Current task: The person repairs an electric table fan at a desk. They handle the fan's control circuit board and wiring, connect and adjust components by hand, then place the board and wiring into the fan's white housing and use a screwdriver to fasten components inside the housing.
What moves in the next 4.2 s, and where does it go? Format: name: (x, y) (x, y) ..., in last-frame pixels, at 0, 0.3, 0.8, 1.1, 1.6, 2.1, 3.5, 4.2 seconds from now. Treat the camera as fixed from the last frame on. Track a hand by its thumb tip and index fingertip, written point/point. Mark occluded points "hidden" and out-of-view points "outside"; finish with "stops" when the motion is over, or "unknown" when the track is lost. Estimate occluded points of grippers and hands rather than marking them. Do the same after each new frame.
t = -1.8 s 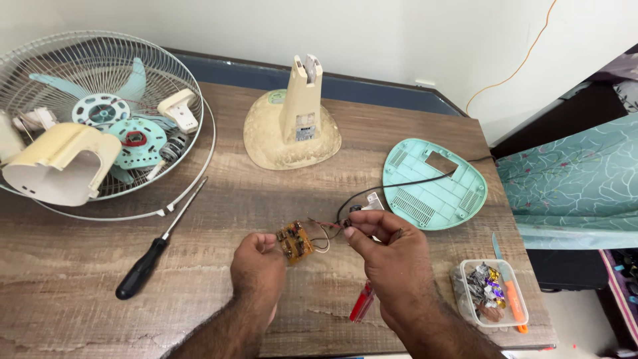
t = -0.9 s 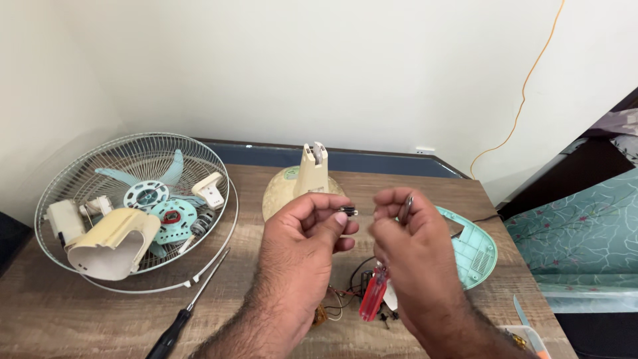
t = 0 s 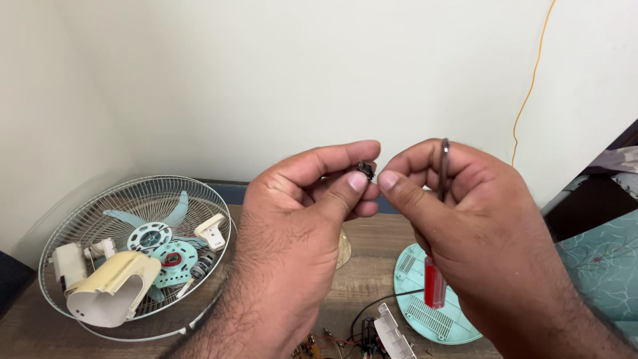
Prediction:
small black switch component: (366, 171) (368, 175) (381, 177) (380, 183) hidden hidden hidden (378, 175)
red-handled screwdriver: (437, 244) (433, 252) (393, 187) (393, 211) (366, 197) (373, 207) (374, 227) (406, 216)
left hand: (362, 174)/(378, 149) (365, 179)/(377, 156) (378, 182)/(388, 163) (384, 198)/(385, 177) (381, 212)/(382, 191) (351, 205)/(362, 185) (348, 206)/(352, 175) (369, 187)/(379, 158)
right hand: (390, 176)/(391, 183) (442, 162)/(411, 191) (393, 188)/(363, 199) (389, 215)/(372, 207) (369, 224)/(352, 221) (367, 214)/(353, 242) (333, 221)/(361, 275) (358, 214)/(389, 253)

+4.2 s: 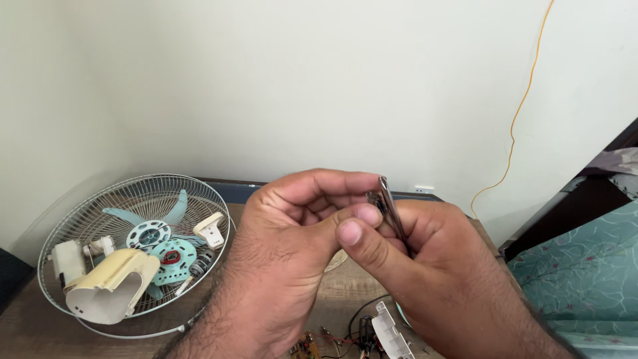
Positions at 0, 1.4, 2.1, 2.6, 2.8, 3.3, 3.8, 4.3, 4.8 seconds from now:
small black switch component: (375, 199) hidden hidden hidden hidden (341, 160) stops
red-handled screwdriver: (400, 232) (385, 231) (377, 223) (366, 215) (369, 213) (380, 253) (356, 188) (352, 189) (357, 180)
left hand: (367, 209)/(377, 184) (360, 207)/(365, 194) (354, 179)/(358, 167) (343, 182)/(346, 175) (347, 177)/(352, 169) (330, 170)/(341, 159) (333, 179)/(346, 169) (333, 177)/(355, 179) (332, 165)/(355, 166)
right hand: (358, 230)/(384, 263) (346, 215)/(343, 260) (341, 203)/(362, 258) (338, 204)/(351, 257) (336, 198)/(346, 253) (368, 202)/(349, 256) (364, 200)/(341, 225) (365, 209)/(356, 244) (359, 194)/(351, 219)

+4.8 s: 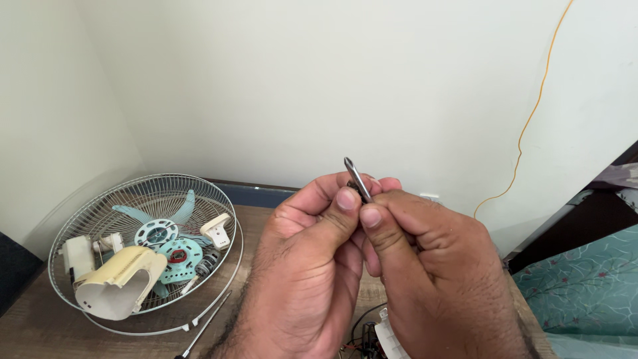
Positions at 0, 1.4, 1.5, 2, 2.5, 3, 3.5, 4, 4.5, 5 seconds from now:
small black switch component: (353, 186) (337, 193) (337, 191) (338, 179) (337, 180) (333, 183) (335, 178) (328, 189) (336, 201) (346, 215)
red-handled screwdriver: (369, 200) (356, 206) (355, 203) (367, 192) (362, 195) (361, 188) (357, 202) (346, 204) (352, 210) (405, 262)
left hand: (347, 188)/(368, 190) (332, 191)/(354, 193) (333, 190)/(356, 192) (327, 176)/(356, 188) (324, 169)/(350, 177) (322, 173)/(352, 181) (324, 185)/(338, 186) (321, 187)/(337, 188) (325, 200)/(340, 198) (329, 214)/(350, 209)
right hand: (370, 214)/(362, 236) (357, 216)/(342, 214) (356, 213)/(343, 217) (370, 198)/(345, 220) (363, 206)/(348, 200) (362, 200)/(342, 214) (361, 212)/(344, 220) (345, 215)/(331, 217) (354, 219)/(337, 232) (360, 247)/(360, 228)

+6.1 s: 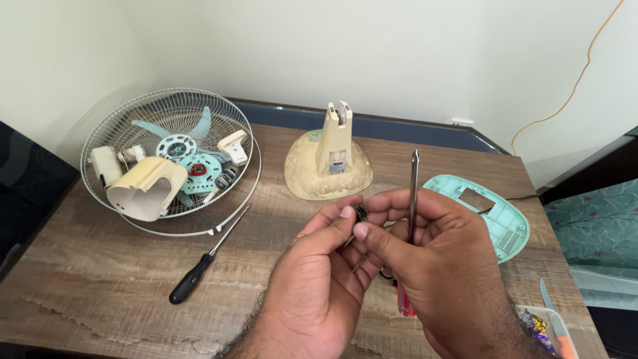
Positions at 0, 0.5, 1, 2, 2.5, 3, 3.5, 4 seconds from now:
brown circuit board with wires: hidden hidden (329, 247) (344, 248) (391, 244) (398, 249) (385, 252) (383, 252)
small black switch component: (360, 212) (376, 226) (370, 249) (393, 246) (406, 253) (410, 259) (410, 260) (415, 253)
red-handled screwdriver: (411, 237) (407, 250) (395, 272) (425, 273) (437, 263) (448, 285) (441, 288) (435, 290)
left hand: (345, 211)/(356, 202) (327, 247)/(332, 239) (330, 265)/(316, 226) (351, 261)/(342, 241) (395, 260)/(383, 230) (406, 268)/(391, 243) (393, 273)/(380, 247) (389, 273)/(376, 246)
right hand: (361, 227)/(365, 208) (380, 230)/(378, 225) (372, 253)/(371, 252) (396, 245)/(393, 244) (409, 256)/(406, 248) (419, 262)/(416, 257) (418, 264)/(412, 258) (425, 259)/(418, 255)

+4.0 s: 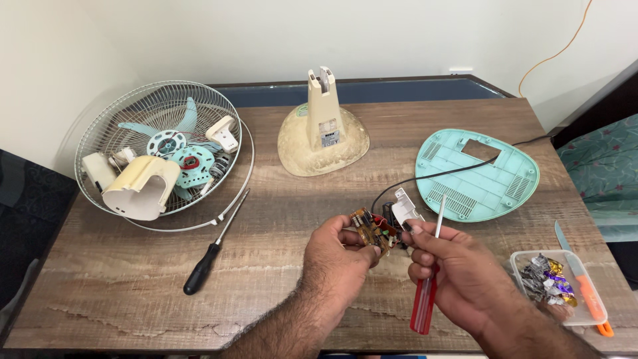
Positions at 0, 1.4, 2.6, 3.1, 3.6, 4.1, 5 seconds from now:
brown circuit board with wires: (370, 230) (356, 216) (356, 214) (355, 212) (357, 215) (361, 218) (349, 224)
small black switch component: (407, 226) (381, 224) (378, 221) hidden hidden hidden hidden
red-handled screwdriver: (432, 264) (410, 253) (406, 223) (398, 226) (396, 229) (401, 237) (401, 237)
left hand: (378, 253)/(363, 224) (356, 218)/(334, 213) (364, 228)/(344, 198) (364, 236)/(349, 199) (365, 239)/(354, 202) (366, 239)/(364, 221) (348, 241)/(348, 229)
right hand: (418, 231)/(411, 228) (390, 220)/(388, 230) (380, 219)/(384, 229) (371, 225)/(381, 232) (373, 231)/(381, 239) (372, 230)/(377, 243) (375, 223)/(375, 233)

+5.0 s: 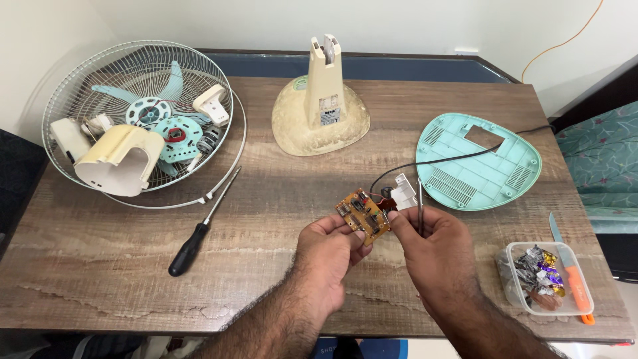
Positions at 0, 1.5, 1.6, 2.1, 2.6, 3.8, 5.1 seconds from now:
brown circuit board with wires: (363, 215) (369, 204) (370, 203) (371, 200) (380, 201) (357, 223) (357, 231)
red-handled screwdriver: (421, 231) (416, 225) (417, 225) (416, 225) (420, 230) (402, 239) (384, 283)
left hand: (360, 233)/(360, 219) (376, 224)/(369, 209) (378, 224)/(370, 208) (380, 223)/(373, 207) (388, 224)/(381, 206) (367, 230)/(363, 223) (361, 234)/(357, 231)
right hand: (392, 215)/(391, 226) (389, 212)/(388, 222) (389, 211)/(387, 222) (387, 209)/(388, 220) (393, 219)/(393, 225) (376, 240)/(377, 239) (370, 244)/(373, 249)

